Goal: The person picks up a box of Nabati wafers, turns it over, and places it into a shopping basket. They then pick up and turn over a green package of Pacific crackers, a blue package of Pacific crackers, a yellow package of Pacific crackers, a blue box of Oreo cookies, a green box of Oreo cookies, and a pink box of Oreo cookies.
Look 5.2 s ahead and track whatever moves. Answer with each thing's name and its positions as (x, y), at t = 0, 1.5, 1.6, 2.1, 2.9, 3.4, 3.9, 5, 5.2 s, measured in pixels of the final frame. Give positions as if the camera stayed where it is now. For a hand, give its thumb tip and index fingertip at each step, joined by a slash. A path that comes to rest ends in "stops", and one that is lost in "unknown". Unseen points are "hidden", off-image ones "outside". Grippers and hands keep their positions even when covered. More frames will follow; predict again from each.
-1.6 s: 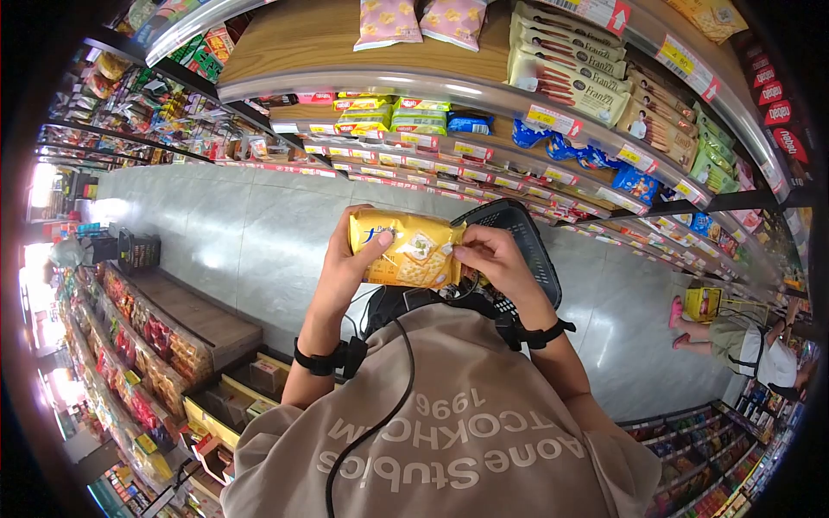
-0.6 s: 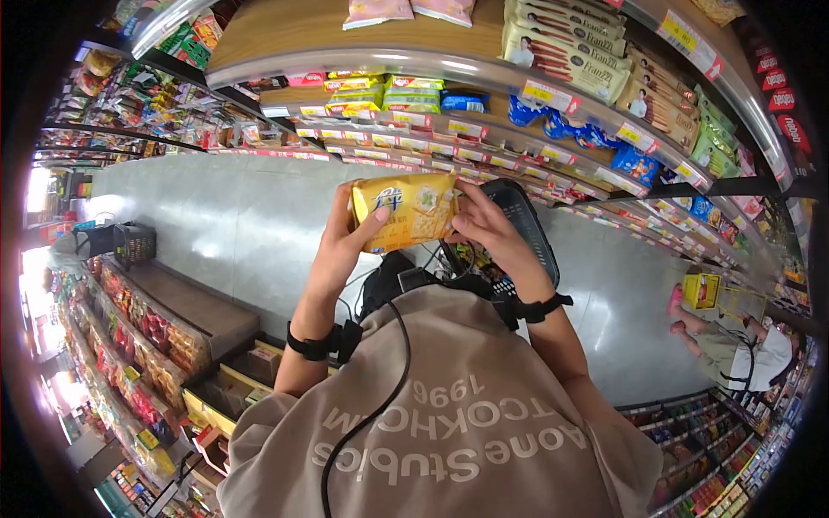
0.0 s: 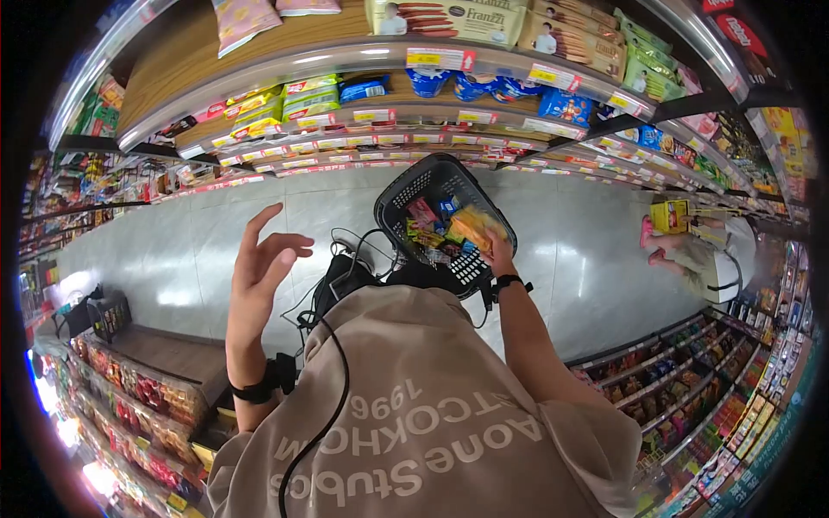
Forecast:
peach and blue Oreo box: hidden hidden hidden hidden hidden hidden hidden (152, 194) (140, 270)
left hand: (294, 252)/(283, 206) (159, 249)/(167, 227) (144, 241)/(152, 220) (121, 235)/(132, 223) (107, 292)/(111, 274) (101, 321)/(107, 301) (102, 325)/(113, 303) (101, 278)/(109, 235) (122, 337)/(103, 264)
right hand: (486, 229)/(486, 232) (406, 186)/(404, 188) (387, 169)/(385, 170) (334, 123)/(337, 118) unknown

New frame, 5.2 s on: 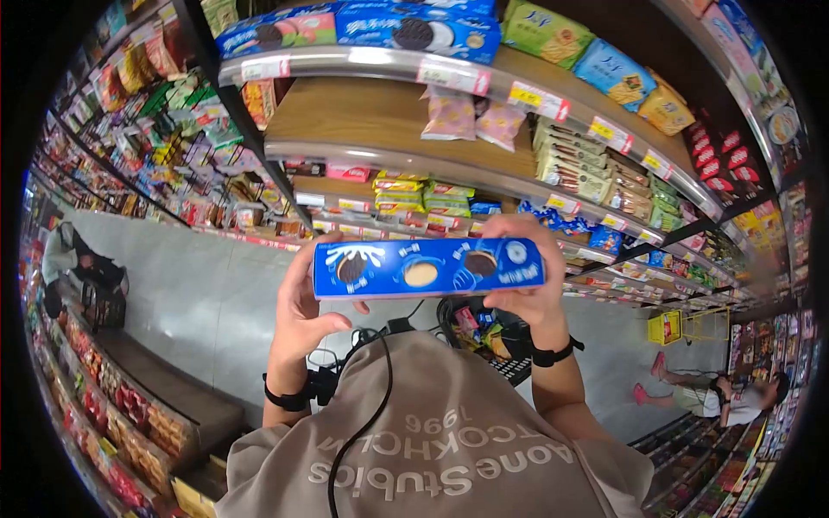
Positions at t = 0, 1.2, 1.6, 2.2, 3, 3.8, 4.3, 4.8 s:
peach and blue Oreo box: (427, 268) (378, 265) (464, 243) (451, 294) (435, 294) (447, 287) (496, 293) (503, 359)
left hand: (356, 321)/(334, 242) (384, 306)/(380, 264) (482, 364)/(519, 333) (412, 324)/(403, 237) (400, 319)/(382, 244) (412, 311)/(400, 229) (430, 303)/(428, 238) (454, 312)/(461, 279)
right hand: (480, 302)/(501, 223) (479, 293)/(479, 253) (522, 329)/(491, 251) (519, 309)/(476, 278) (510, 333)/(482, 275) (492, 335)/(492, 258) (515, 307)/(520, 286) (511, 355)/(520, 358)

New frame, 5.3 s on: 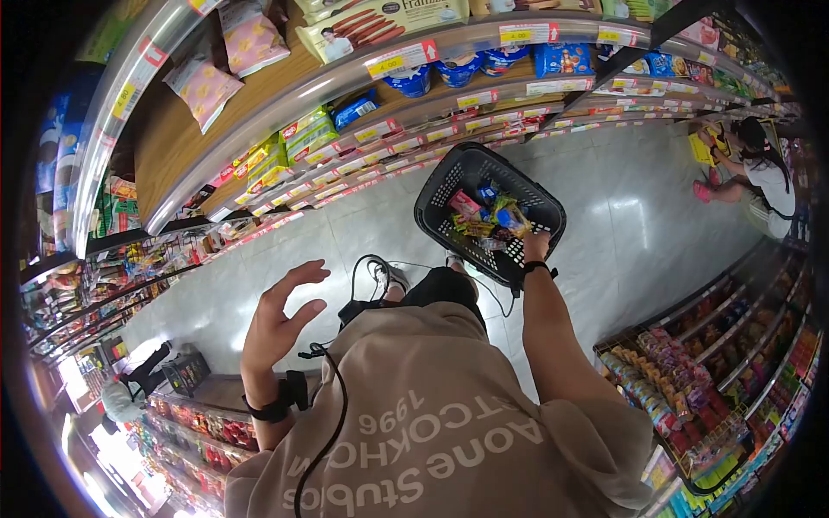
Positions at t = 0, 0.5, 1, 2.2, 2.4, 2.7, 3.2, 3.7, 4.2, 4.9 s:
green and blue Oreo box: hidden hidden hidden hidden hidden hidden (151, 325) (200, 326) (216, 250) (303, 253)
left hand: (322, 307)/(320, 263) (273, 312)/(262, 271) unknown
right hand: (528, 233)/(537, 233) (491, 242)/(495, 238) (469, 223)/(473, 223) (475, 260)/(474, 236) (477, 266)/(466, 245) (437, 230)/(441, 218) (197, 388)/(175, 281) (237, 303)/(236, 263) (242, 284)/(237, 261) (336, 246)/(320, 214)

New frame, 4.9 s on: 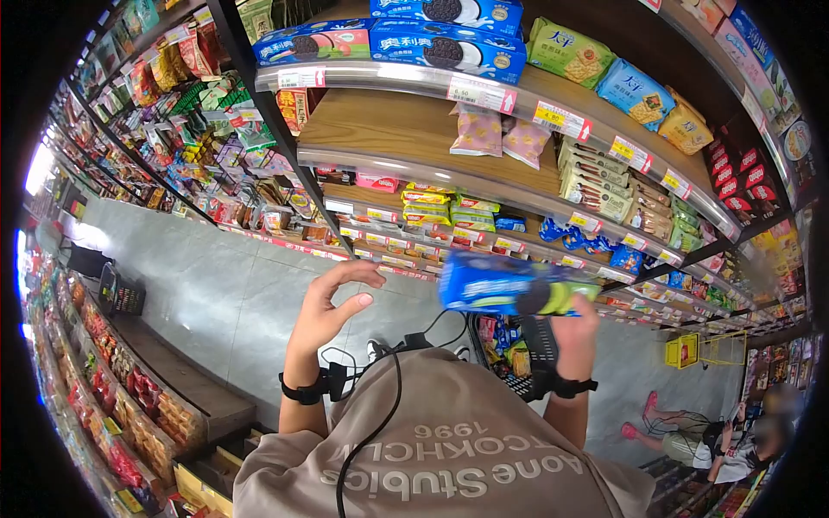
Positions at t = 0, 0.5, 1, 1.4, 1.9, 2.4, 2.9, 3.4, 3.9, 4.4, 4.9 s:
green and blue Oreo box: (521, 287) (531, 288) (466, 301) (467, 292) (451, 290) (429, 294) (373, 297) (296, 325) (289, 326) (281, 303) (229, 323)
left hand: (372, 302)/(372, 268) (367, 290)/(371, 263) (386, 347)/(383, 285) (394, 337)/(390, 279) (384, 329)/(377, 279) (358, 320)/(358, 276) (304, 317)/(304, 279) (245, 340)/(241, 317) (240, 333)/(235, 318) (236, 331)/(231, 294) (202, 351)/(206, 328)
right hand: (584, 291)/(566, 274) (589, 307)/(577, 268) (528, 302)/(509, 266) (521, 300)/(511, 267) (505, 307)/(496, 267) (479, 326)/(468, 265) (419, 330)/(410, 265) (337, 369)/(343, 253) (315, 358)/(344, 257) (301, 344)/(342, 234) (249, 359)/(256, 242)

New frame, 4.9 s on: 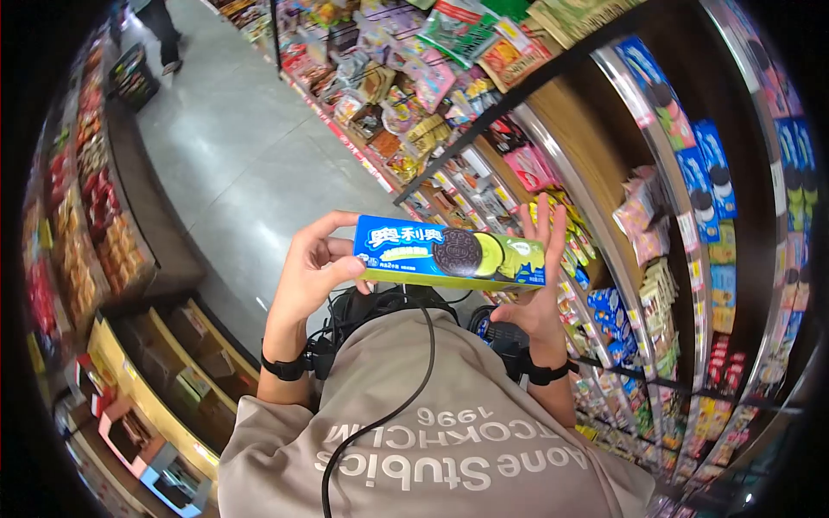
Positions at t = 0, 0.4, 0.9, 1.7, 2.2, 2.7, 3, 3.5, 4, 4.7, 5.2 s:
green and blue Oreo box: (449, 254) (458, 255) (541, 273) (497, 246) (485, 242) (483, 218) (548, 265) (565, 310) (566, 294) (584, 312) (536, 359)
left hand: (366, 260)/(369, 223) (370, 268)/(376, 218) (475, 241)/(481, 217) (434, 191)/(400, 250) (470, 319)/(489, 280) (510, 274)/(514, 216) (562, 252)/(556, 254) (530, 281)/(545, 243) (525, 258)/(525, 211) (545, 284)/(567, 246) (574, 342)/(599, 305)
right hand: (492, 327)/(559, 205) (485, 317)/(571, 205) (554, 318)/(619, 267) (548, 260)/(554, 233) (510, 217)/(505, 170) (524, 292)/(556, 229) (567, 320)/(594, 280) (581, 359)/(606, 323) (583, 342)/(608, 304) (592, 350)/(614, 320) (536, 368)/(546, 367)

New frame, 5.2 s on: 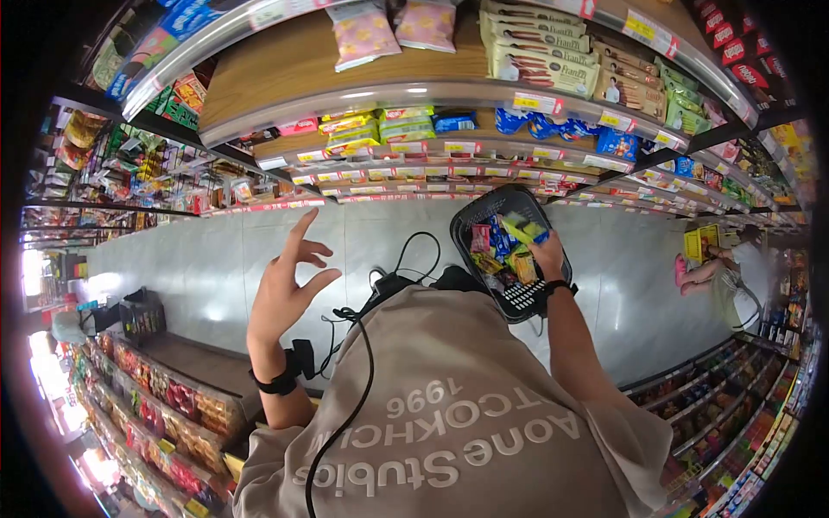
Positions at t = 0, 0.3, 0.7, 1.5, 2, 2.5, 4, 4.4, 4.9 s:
green and blue Oreo box: (523, 233) (550, 271) (550, 263) hidden hidden hidden hidden hidden hidden
left hand: (337, 276)/(315, 213) (389, 307)/(377, 259) (424, 309)/(418, 274) (380, 332)/(372, 310) (282, 328)/(273, 304) (220, 316)/(219, 297) (203, 309)/(202, 292) (208, 301)/(206, 285) (210, 302)/(207, 287)
right hand: (529, 243)/(546, 231) (540, 283)/(550, 283) (542, 263)/(553, 262) (482, 249)/(480, 249) (334, 141)/(332, 130) unknown

